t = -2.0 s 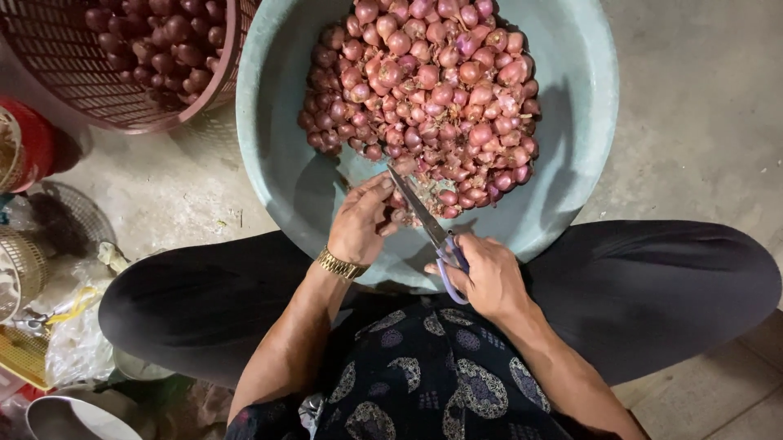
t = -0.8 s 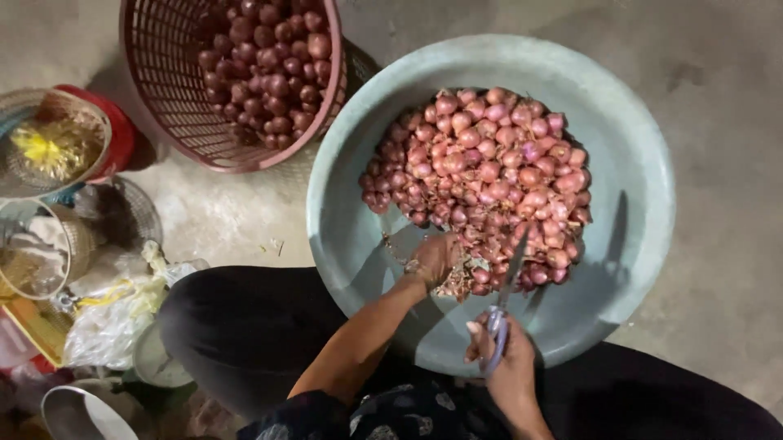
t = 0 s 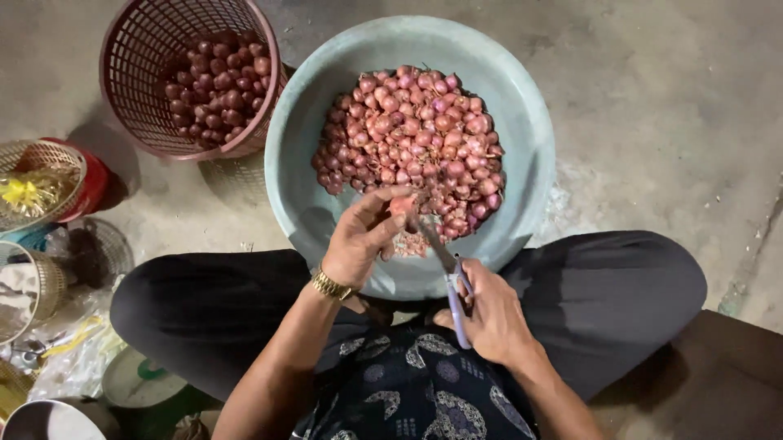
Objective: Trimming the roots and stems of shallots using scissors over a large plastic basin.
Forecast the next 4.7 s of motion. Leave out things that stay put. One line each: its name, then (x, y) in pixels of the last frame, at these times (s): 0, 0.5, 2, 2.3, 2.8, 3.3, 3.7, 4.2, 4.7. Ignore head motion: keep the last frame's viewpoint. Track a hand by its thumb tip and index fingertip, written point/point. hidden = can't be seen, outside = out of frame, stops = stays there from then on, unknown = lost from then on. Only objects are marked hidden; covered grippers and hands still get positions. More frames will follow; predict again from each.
purple-handled scissors: (445, 264) (453, 267) (449, 173) (453, 173) (422, 212) (426, 217) (423, 209) (423, 213) (441, 203)
red shallot: (403, 207) (425, 232) (427, 205) (426, 207) (386, 177) (384, 177) (385, 177) (380, 176) (339, 147)
left hand: (404, 221)/(408, 190) (428, 243)/(422, 220) (409, 194)/(414, 179) (429, 219)/(429, 191) (393, 189)/(386, 165) (387, 185)/(382, 162) (385, 190)/(383, 161) (390, 187)/(378, 165) (336, 155)/(335, 148)
right hand: (440, 317)/(458, 284) (442, 296)/(463, 300) (434, 186)/(436, 200) (437, 191)/(440, 210) (411, 249)/(437, 221) (419, 241)/(435, 236) (409, 244)/(443, 224) (415, 246)/(440, 230) (432, 227)/(445, 233)

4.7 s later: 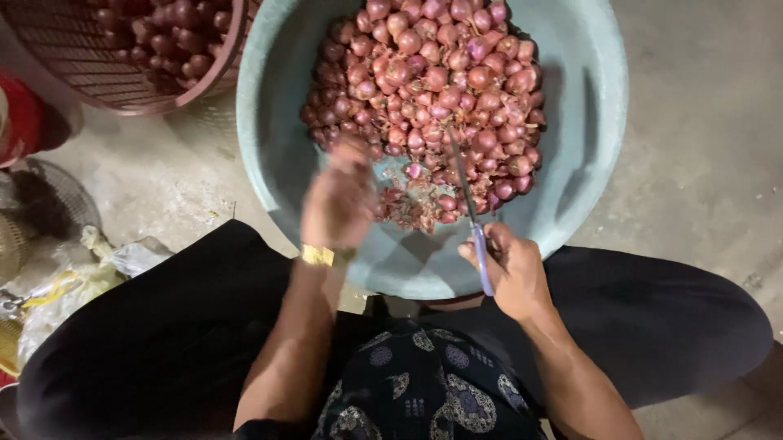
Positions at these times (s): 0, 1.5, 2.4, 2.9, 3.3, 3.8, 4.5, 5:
purple-handled scissors: (472, 218) (448, 244) (447, 237) (445, 238) (445, 241) (445, 242) (469, 219) (462, 216)
red shallot: hidden (390, 202) (401, 205) (395, 203) (397, 203) (393, 201) (273, 117) hidden
left hand: (346, 163)/(345, 152) (394, 212)/(391, 178) (397, 213)/(401, 188) (404, 211)/(394, 188) (403, 211)/(392, 191) (394, 205)/(398, 179) (252, 118)/(287, 121) (370, 171)/(372, 152)
right hand: (461, 250)/(474, 253) (436, 291)/(461, 260) (431, 286)/(469, 259) (435, 284)/(465, 261) (439, 277)/(454, 257) (440, 271)/(456, 255) (459, 254)/(465, 247) (449, 248)/(459, 246)

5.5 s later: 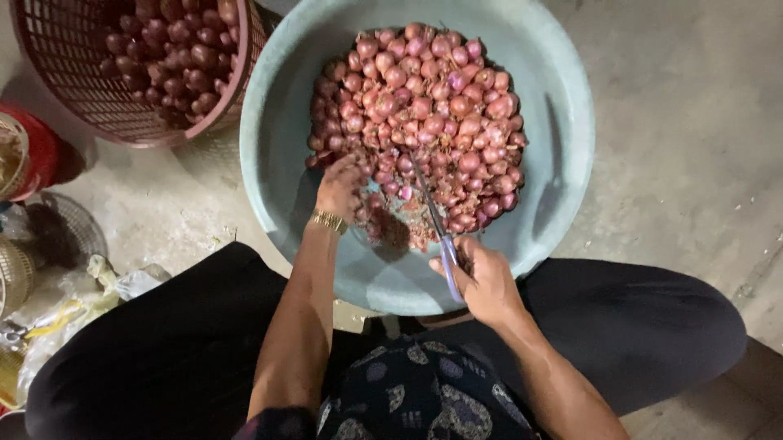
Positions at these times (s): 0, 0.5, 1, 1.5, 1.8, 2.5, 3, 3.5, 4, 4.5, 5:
purple-handled scissors: (440, 233) (437, 244) (427, 244) (430, 244) (426, 243) (436, 235) (435, 237) (425, 244) (429, 238) (434, 232) (439, 226)
red shallot: hidden (378, 203) (385, 214) (373, 206) (379, 215) (376, 200) (364, 216) (372, 200) hidden hidden hidden
left hand: (352, 158)/(348, 158) (387, 214)/(379, 185) (395, 227)/(378, 206) (374, 216)/(381, 187) (383, 225)/(392, 217) (369, 206)/(381, 173) (347, 186)/(369, 198) (354, 189)/(374, 207) (263, 122)/(280, 116) (399, 204)/(396, 179) (371, 173)/(373, 162)
right hand: (433, 262)/(447, 264) (426, 285)/(445, 270) (418, 280)/(442, 262) (418, 290)/(444, 262) (420, 283)/(446, 260) (429, 268)/(448, 260) (430, 270)/(445, 262) (421, 284)/(436, 258) (527, 300)/(521, 275) (643, 354)/(618, 326) (434, 259)/(434, 257)

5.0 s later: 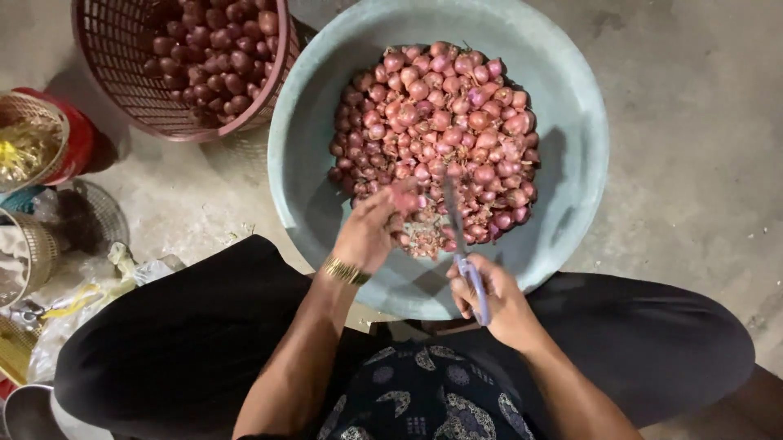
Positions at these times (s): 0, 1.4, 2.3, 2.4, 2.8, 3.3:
purple-handled scissors: (460, 248) (451, 261) (464, 252) (461, 253) (454, 253) (452, 253)
red shallot: (404, 194) (416, 216) (408, 204) (410, 203) (421, 214) (413, 220)
left hand: (397, 190)/(399, 180) (420, 224)/(410, 204) (400, 208)/(410, 175) (404, 215)/(405, 184) (422, 225)/(417, 201) (412, 222)/(410, 207)
right hand: (453, 281)/(452, 279) (435, 308)/(456, 269) (453, 287)/(468, 272) (443, 299)/(469, 278) (443, 289)/(467, 284) (438, 288)/(465, 270)

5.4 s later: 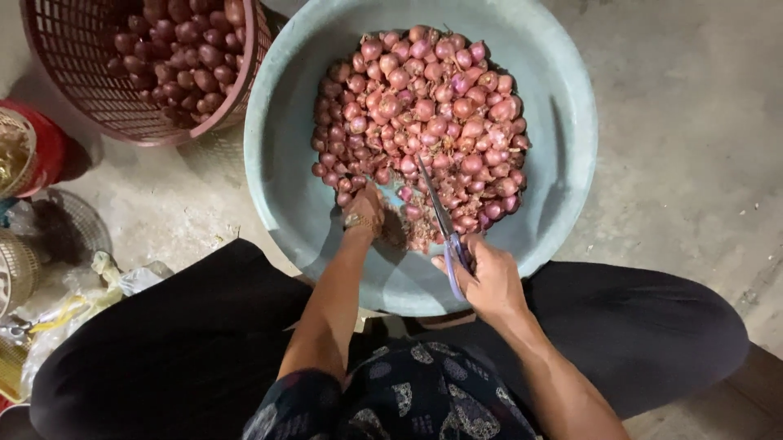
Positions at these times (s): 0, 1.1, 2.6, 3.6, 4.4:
purple-handled scissors: (445, 230) (426, 244) (426, 252) (446, 226) (435, 241)
left hand: (358, 181)/(364, 184) (390, 223)/(375, 193) (388, 210)/(386, 192) (359, 218)/(357, 209) (374, 185)/(382, 166)
right hand: (437, 262)/(458, 264) (422, 285)/(439, 263) (424, 279)/(438, 281) (440, 251)/(447, 264) (427, 283)/(437, 261)

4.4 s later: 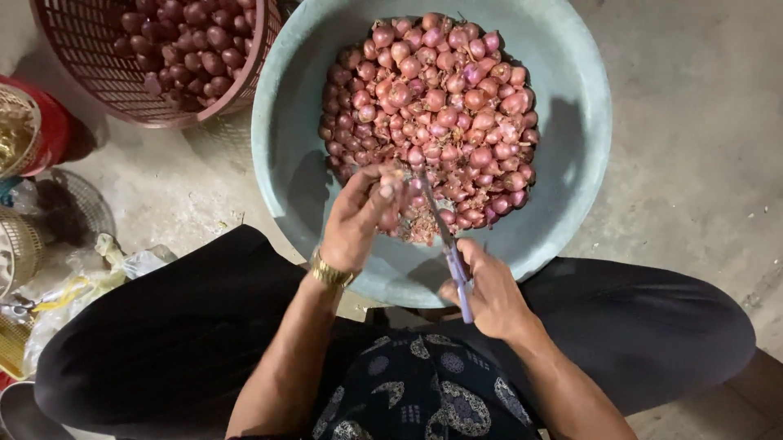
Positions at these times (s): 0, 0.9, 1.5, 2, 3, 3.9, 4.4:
red shallot: (390, 183) (400, 211) (409, 224) (382, 227) (397, 218) hidden hidden
left hand: (390, 185)/(399, 165) (403, 223)/(411, 209) (412, 223)/(414, 217) (416, 227)/(404, 218) (391, 207)/(402, 191) (306, 150)/(320, 150) (396, 227)/(390, 183)
right hand: (438, 287)/(448, 264) (438, 284)/(452, 277) (438, 280)/(453, 265) (433, 296)/(461, 262) (430, 297)/(459, 270) (445, 267)/(459, 262) (424, 299)/(456, 268)

